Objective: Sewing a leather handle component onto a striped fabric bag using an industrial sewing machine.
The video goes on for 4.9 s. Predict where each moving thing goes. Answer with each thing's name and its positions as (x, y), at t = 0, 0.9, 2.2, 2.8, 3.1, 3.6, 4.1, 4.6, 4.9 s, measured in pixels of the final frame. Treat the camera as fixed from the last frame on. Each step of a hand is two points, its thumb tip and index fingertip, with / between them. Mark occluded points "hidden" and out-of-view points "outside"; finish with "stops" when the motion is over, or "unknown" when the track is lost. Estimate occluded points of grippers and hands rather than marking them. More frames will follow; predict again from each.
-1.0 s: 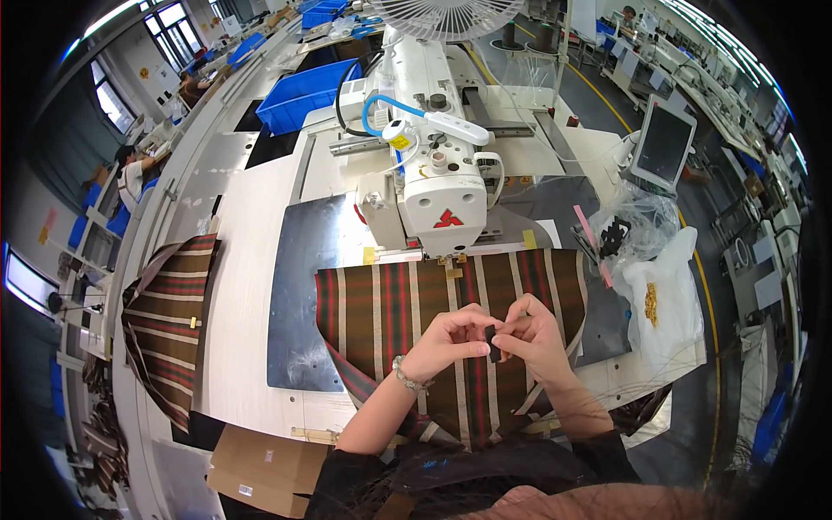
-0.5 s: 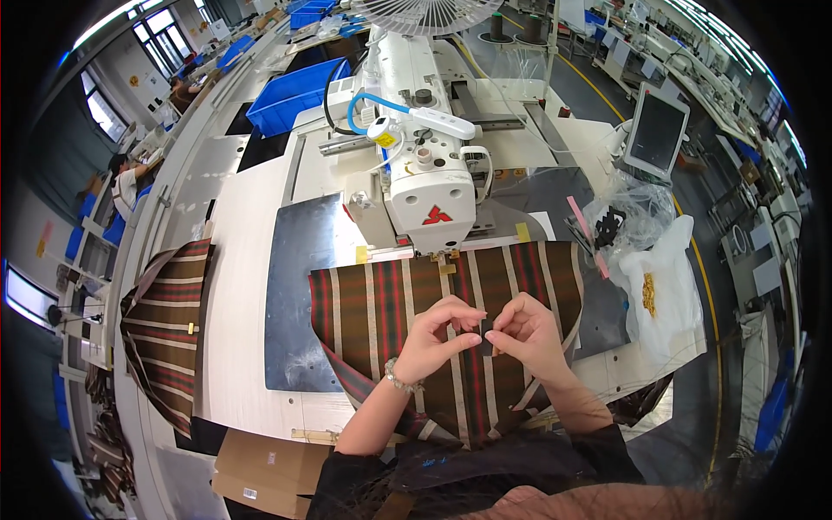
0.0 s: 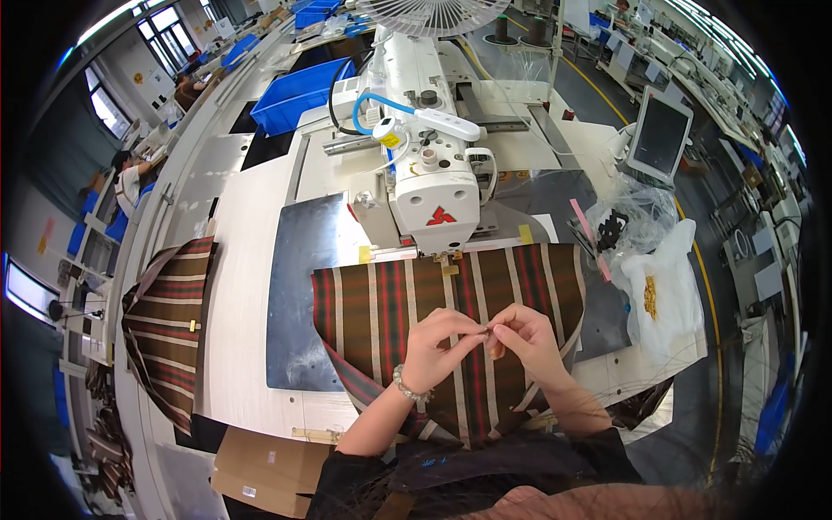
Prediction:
small dark leather tab: (489, 333) (459, 321) (437, 326) (452, 325) (458, 341) (477, 350) stops
small gold metal ring: hidden hidden hidden (537, 314) (484, 335) (475, 339) stops
left hand: (483, 340)/(484, 332) (455, 333)/(455, 315) (440, 331)/(439, 316) (455, 332)/(454, 319) (458, 346)/(454, 338) (468, 368)/(476, 363) (467, 371)/(478, 357) (465, 369)/(476, 352) (464, 362)/(473, 345)
right hand: (493, 333)/(495, 328) (599, 295)/(603, 289) (638, 289)/(639, 287) (546, 318)/(545, 304) (490, 341)/(487, 326) (484, 345)/(490, 330) (485, 346)/(491, 332) (483, 355)/(481, 341) (479, 354)/(478, 340)

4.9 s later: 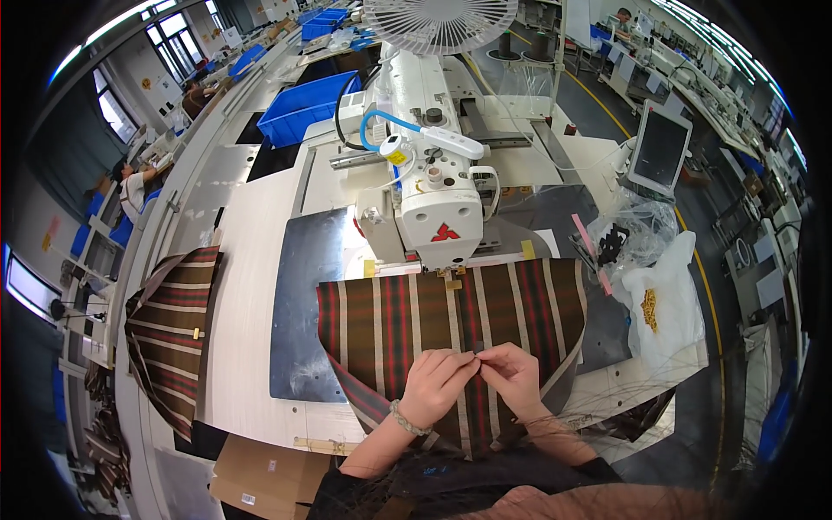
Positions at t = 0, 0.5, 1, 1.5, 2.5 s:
small dark leather tab: (477, 359) (451, 289) stops
small gold metal ring: (476, 355) (448, 284) (458, 283) stops
brown striped fabric bag piece: (637, 417) (637, 417) (637, 417) (627, 396) (623, 441)
left hand: (466, 374)/(475, 358) (445, 349)/(450, 336) (421, 383)/(427, 370) (472, 417)/(497, 410) (577, 429)/(563, 421)
right hand: (481, 367)/(480, 353) (457, 294)/(455, 285) (644, 380)/(652, 373) (620, 396)/(624, 391) (592, 475)/(610, 472)

